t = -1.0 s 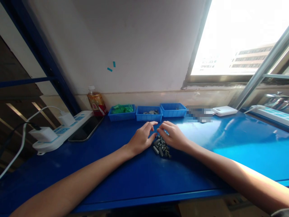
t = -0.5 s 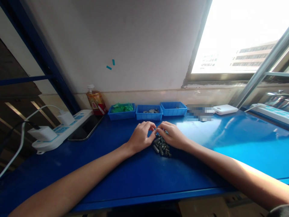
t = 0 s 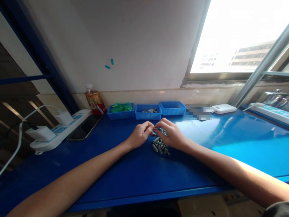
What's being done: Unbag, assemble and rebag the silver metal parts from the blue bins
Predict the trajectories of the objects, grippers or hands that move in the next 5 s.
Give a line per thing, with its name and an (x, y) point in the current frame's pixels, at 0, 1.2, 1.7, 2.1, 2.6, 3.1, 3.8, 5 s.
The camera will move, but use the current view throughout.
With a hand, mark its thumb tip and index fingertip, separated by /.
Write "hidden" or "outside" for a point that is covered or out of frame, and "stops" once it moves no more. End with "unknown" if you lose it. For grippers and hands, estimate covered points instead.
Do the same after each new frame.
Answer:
small silver screw: (153, 128) (187, 105) hidden hidden hidden hidden hidden hidden
small silver screw: hidden hidden (154, 126) (154, 128) (154, 128) (155, 127) (153, 128) (178, 102)
left hand: (153, 126)/(154, 130) (151, 134)/(155, 132) (155, 129)/(155, 128) (155, 129)/(154, 128) (156, 128)/(153, 127) (155, 129)/(153, 127) (154, 129)/(151, 128) (156, 134)/(154, 132)
right hand: (156, 130)/(156, 130) (183, 107)/(181, 105) (156, 131)/(155, 127) (157, 129)/(157, 131) (156, 131)/(155, 129) (156, 130)/(155, 129) (156, 131)/(155, 129) (180, 103)/(183, 101)

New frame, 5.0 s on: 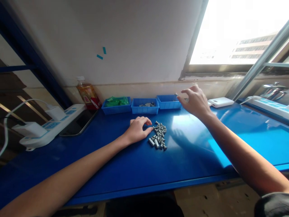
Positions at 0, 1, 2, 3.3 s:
left hand: (152, 128)/(151, 126) (151, 124)/(151, 123) (149, 121)/(150, 123) (150, 121)/(151, 129)
right hand: (178, 96)/(181, 95) (153, 126)/(162, 127) (155, 124)/(156, 122) (155, 122)/(155, 122)

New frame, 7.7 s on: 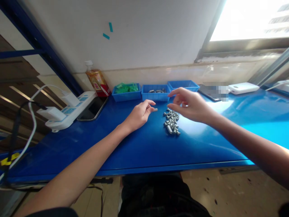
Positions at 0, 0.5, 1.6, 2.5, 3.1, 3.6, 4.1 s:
pile of silver metal parts: (172, 122) (172, 122) (172, 122) (172, 122) (168, 126) (163, 119) (165, 118)
left hand: (154, 108)/(155, 106) (154, 105)/(154, 109) (153, 105)/(154, 109) (164, 128)/(169, 118) (150, 113)/(150, 115) (151, 113)/(151, 112) (153, 115)/(153, 115)
right hand: (167, 107)/(167, 98) (159, 110)/(156, 110) (158, 109)/(157, 110) (169, 99)/(168, 98) (166, 143)/(153, 117) (156, 123)/(156, 120) (157, 118)/(157, 117)

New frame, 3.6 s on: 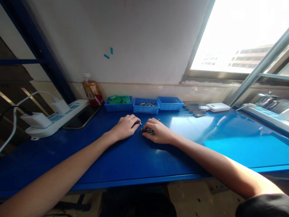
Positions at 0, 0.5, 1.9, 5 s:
left hand: (139, 124)/(140, 123) (141, 126)/(141, 126) (144, 129)/(145, 129) (142, 125)/(142, 122)
right hand: (143, 134)/(144, 131) (144, 129)/(145, 128) (162, 115)/(161, 112) unknown

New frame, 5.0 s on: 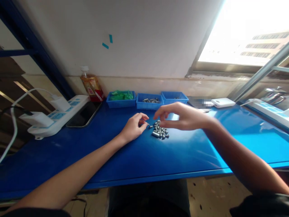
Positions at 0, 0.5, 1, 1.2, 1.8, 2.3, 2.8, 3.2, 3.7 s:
small silver screw: hidden hidden hidden hidden hidden (150, 122) (163, 103) hidden hidden
left hand: (147, 124)/(147, 121) (151, 124)/(149, 116) (153, 124)/(152, 123) (152, 121)/(151, 127) (152, 132)/(154, 129) (149, 122)/(147, 120) (150, 125)/(153, 119) (151, 130)/(156, 125) (150, 125)/(148, 125)

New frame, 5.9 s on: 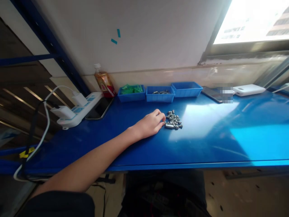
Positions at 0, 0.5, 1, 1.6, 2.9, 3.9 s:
small silver screw: (164, 122) (164, 122) (163, 111) (162, 112) hidden hidden
left hand: (164, 123)/(165, 122) (164, 123)/(165, 122) (163, 112)/(162, 114) (163, 108)/(161, 117) (163, 120)/(164, 119) (160, 110)/(159, 110)

